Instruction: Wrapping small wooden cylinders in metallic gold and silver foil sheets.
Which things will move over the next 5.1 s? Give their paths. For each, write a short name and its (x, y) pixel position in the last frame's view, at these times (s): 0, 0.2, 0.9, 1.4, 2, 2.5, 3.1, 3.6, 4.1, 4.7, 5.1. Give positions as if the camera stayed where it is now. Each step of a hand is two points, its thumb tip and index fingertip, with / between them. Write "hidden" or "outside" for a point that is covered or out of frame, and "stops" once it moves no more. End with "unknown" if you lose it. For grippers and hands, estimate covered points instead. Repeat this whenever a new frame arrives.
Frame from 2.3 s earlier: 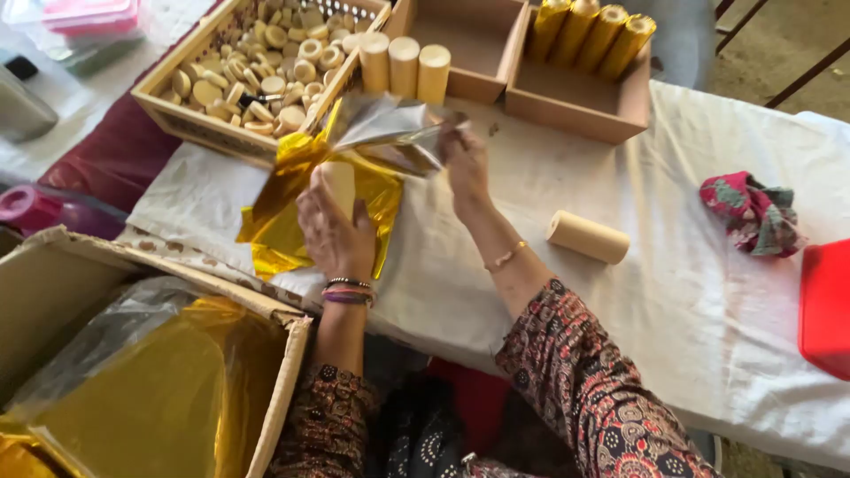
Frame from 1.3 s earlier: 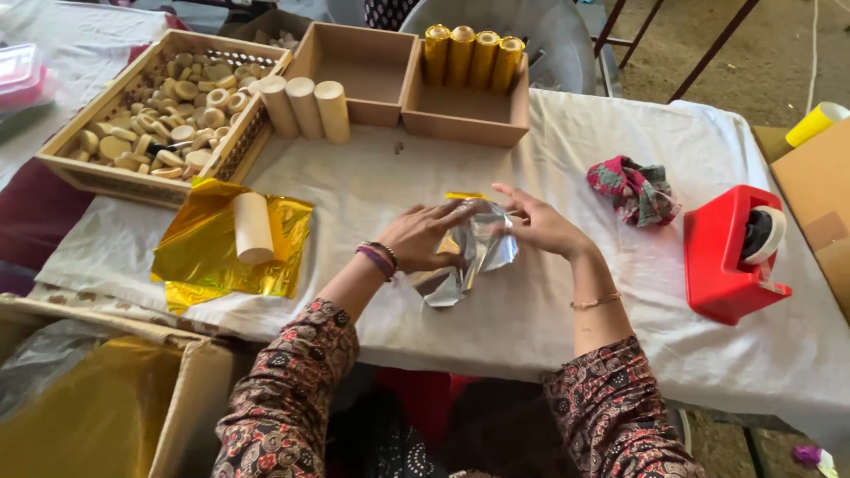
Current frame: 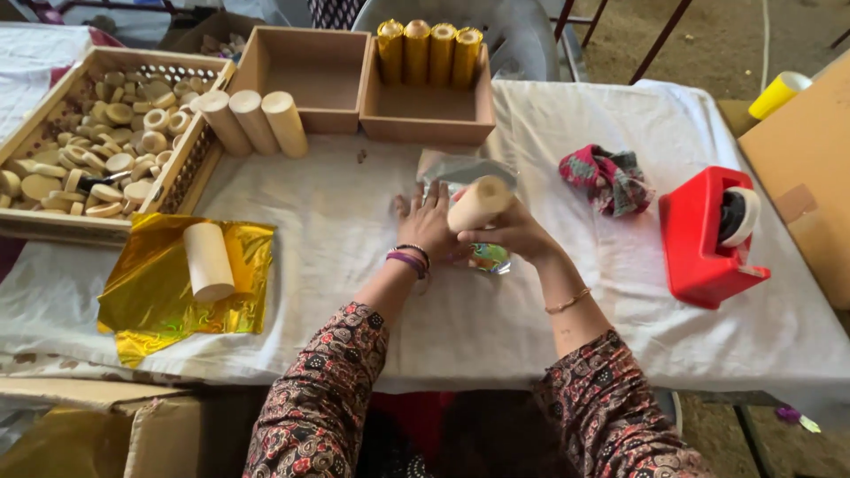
gold and silver foil sheet: (471, 186) (469, 243) (479, 184) (478, 182) (490, 178) (485, 206) (454, 215) (444, 229) (468, 248) (482, 240) (481, 192)
wooden cylinder: (478, 206) (462, 201) (467, 195) (467, 217) (467, 218) (562, 138) (578, 136) (475, 194) (483, 170) (475, 210) (469, 219)
left hand: (470, 248)/(441, 183) (462, 234)/(453, 189) (479, 249)/(440, 173) (439, 270)/(440, 174) (470, 244)/(467, 197) (452, 230)/(446, 194) (464, 249)/(455, 242) (445, 258)/(410, 232) (457, 260)/(464, 207) (457, 247)/(450, 193) (441, 273)/(440, 190)
right hand: (462, 239)/(458, 200) (462, 239)/(456, 198) (477, 224)/(483, 185) (481, 243)/(477, 203) (476, 238)/(472, 203) (555, 160)/(570, 136) (578, 151)/(586, 137) (486, 191)/(480, 201) (503, 182)/(498, 180) (480, 229)/(484, 205) (476, 236)/(475, 210)

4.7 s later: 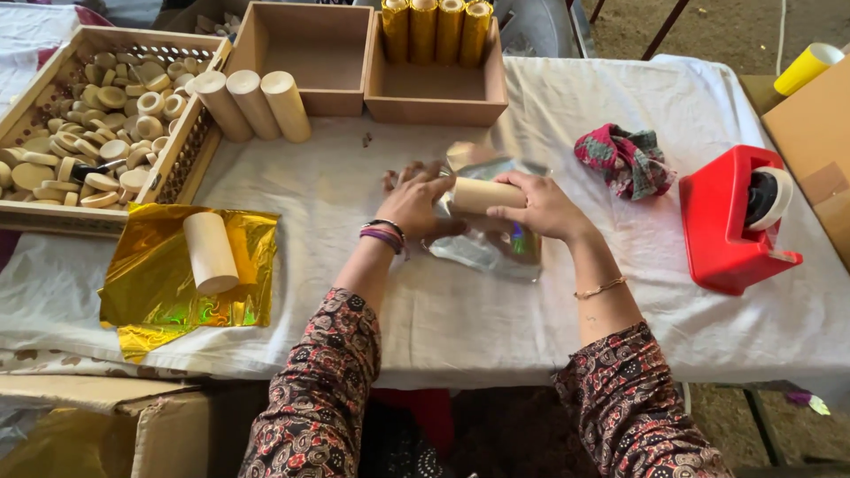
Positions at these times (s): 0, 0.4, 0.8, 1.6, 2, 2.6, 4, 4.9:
gold and silver foil sheet: (491, 228) (490, 178) (490, 178) (489, 172) (489, 188) (477, 183) (475, 198) (481, 186)
wooden cylinder: (487, 197) (482, 206) (468, 218) (472, 203) (476, 198) (470, 196) (452, 199) (460, 194)
piece of clear tape: hidden hidden hidden hidden hidden hidden (763, 228) (625, 234)
left hand: (465, 235)/(456, 180) (448, 262)/(445, 176) (439, 277)/(447, 175) (448, 215)/(453, 190) (448, 201)/(451, 177) (447, 191)/(453, 186) (445, 200)/(446, 188) (441, 198)/(440, 188)
right hand: (489, 217)/(492, 191) (484, 224)/(483, 197) (478, 236)/(472, 204) (485, 223)/(479, 185) (521, 208)/(512, 168) (475, 200)/(473, 186) (769, 239)/(766, 238) (763, 263)/(817, 239)

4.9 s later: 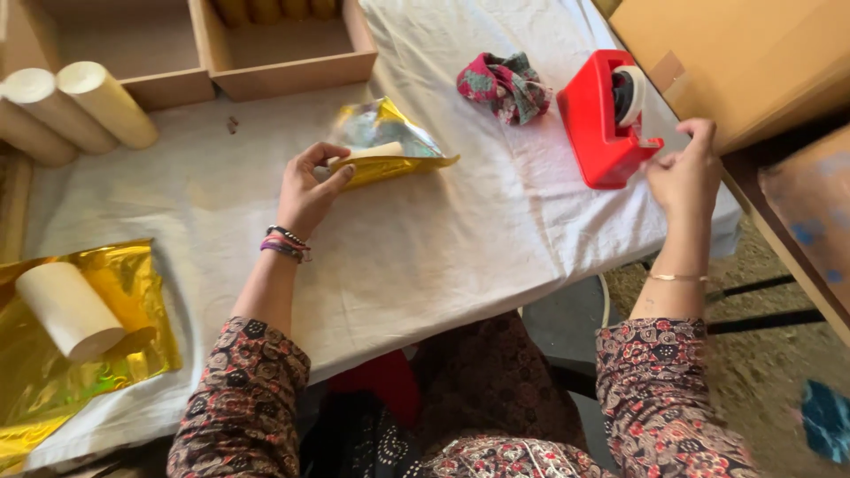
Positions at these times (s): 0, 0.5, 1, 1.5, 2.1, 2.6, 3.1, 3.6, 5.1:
gold and silver foil sheet: (388, 146) (386, 159) (370, 157) (372, 157) (391, 148) (373, 155) stops
piece of clear tape: (536, 162) (456, 187) (367, 157) (368, 153) (369, 156) (369, 158) (364, 155) hidden (375, 151)
right hand: (646, 161)/(683, 129) (465, 211)/(461, 199) (377, 162)/(371, 158) (375, 153)/(369, 148) (433, 145)/(450, 65) (375, 161)/(372, 159) (370, 156)/(368, 152) (369, 161)/(365, 156) (373, 148)/(374, 148)

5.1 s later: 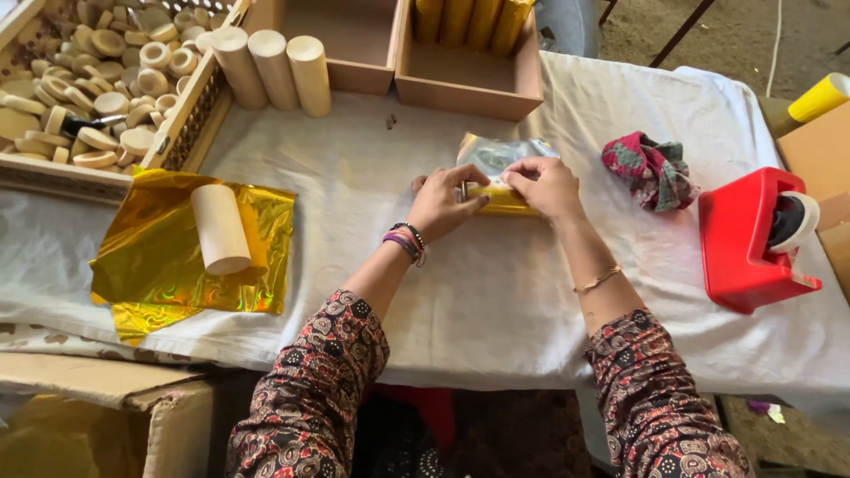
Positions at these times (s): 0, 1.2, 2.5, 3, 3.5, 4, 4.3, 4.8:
gold and silver foil sheet: (502, 183) (498, 169) (491, 162) (524, 183) (519, 117) (561, 113) (556, 114) (495, 146)
wooden cylinder: (499, 195) (493, 169) (488, 163) (511, 182) (499, 136) (535, 138) (532, 141) (500, 175)
left hand: (489, 198)/(483, 186) (459, 138)/(447, 115) (480, 191)/(485, 147) (488, 197)/(485, 169) (494, 153)/(482, 150) (523, 174)/(511, 150) (525, 177)/(507, 147) (494, 150)/(475, 62)
right hand: (503, 176)/(502, 176) (496, 149)/(491, 150) (484, 181)/(487, 146) (531, 141)/(536, 106) (569, 135)/(571, 119) (540, 155)/(542, 117) (536, 160)/(533, 131) (499, 188)/(496, 158)

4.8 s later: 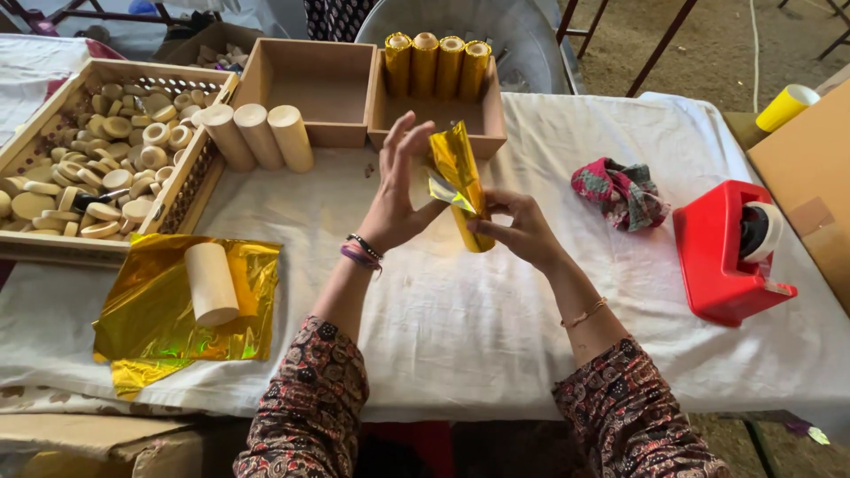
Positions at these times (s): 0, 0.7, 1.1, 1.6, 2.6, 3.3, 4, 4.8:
gold and silver foil sheet: (462, 189) (486, 182) (480, 201) (484, 205) (470, 214) (473, 216) (478, 223) (470, 237)
wooden cylinder: (470, 215) (483, 193) (483, 205) (487, 208) (478, 216) (473, 218) (478, 225) (470, 239)
left hand: (454, 195)/(420, 120) (440, 197)/(437, 179) (477, 223)/(477, 207) (465, 212)/(468, 203) (452, 201)/(448, 199) (462, 197)/(456, 175) (470, 198)/(466, 189) (477, 200)/(480, 182)
right hand: (470, 227)/(465, 199) (476, 222)/(486, 191) (487, 217)/(500, 180) (473, 223)/(488, 185) (470, 233)/(474, 194) (475, 230)/(472, 203) (480, 234)/(470, 212) (478, 242)/(464, 228)

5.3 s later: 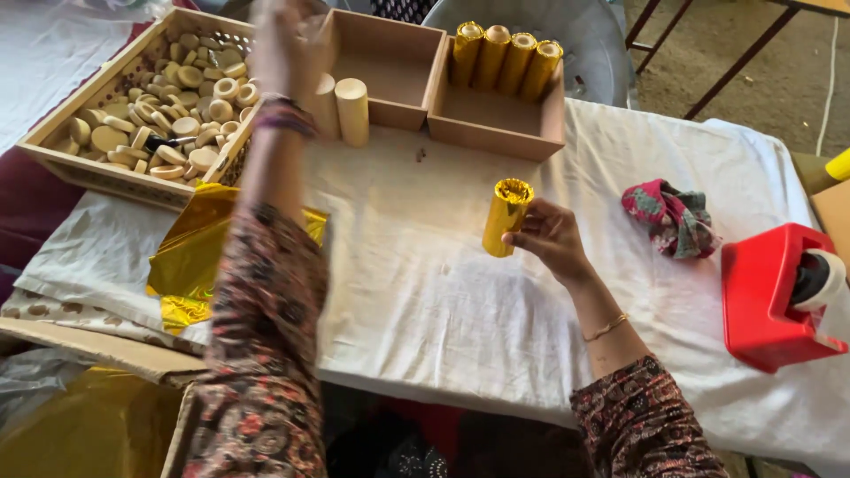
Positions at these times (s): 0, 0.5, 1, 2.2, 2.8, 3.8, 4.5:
gold and silver foil sheet: (506, 218) (502, 221) (495, 220) (520, 217) (521, 216) (556, 193) (540, 200)
wooden cylinder: (506, 220) (502, 222) (495, 223) (521, 220) (521, 219) (556, 193) (540, 200)
small round wooden cap: hidden hidden hidden (519, 204) (524, 201) (587, 167) (574, 183)
left hand: (326, 20)/(302, 19) (225, 112)/(210, 103) (207, 115)/(199, 116) (524, 191)/(535, 190) (524, 191)/(536, 189) (549, 230)/(538, 189) (501, 202)/(519, 187)
right hand: (506, 238)/(506, 212) (499, 244)/(503, 215) (494, 244)/(499, 214) (508, 235)/(523, 197) (510, 236)/(524, 201) (550, 205)/(562, 186) (528, 218)/(539, 175)

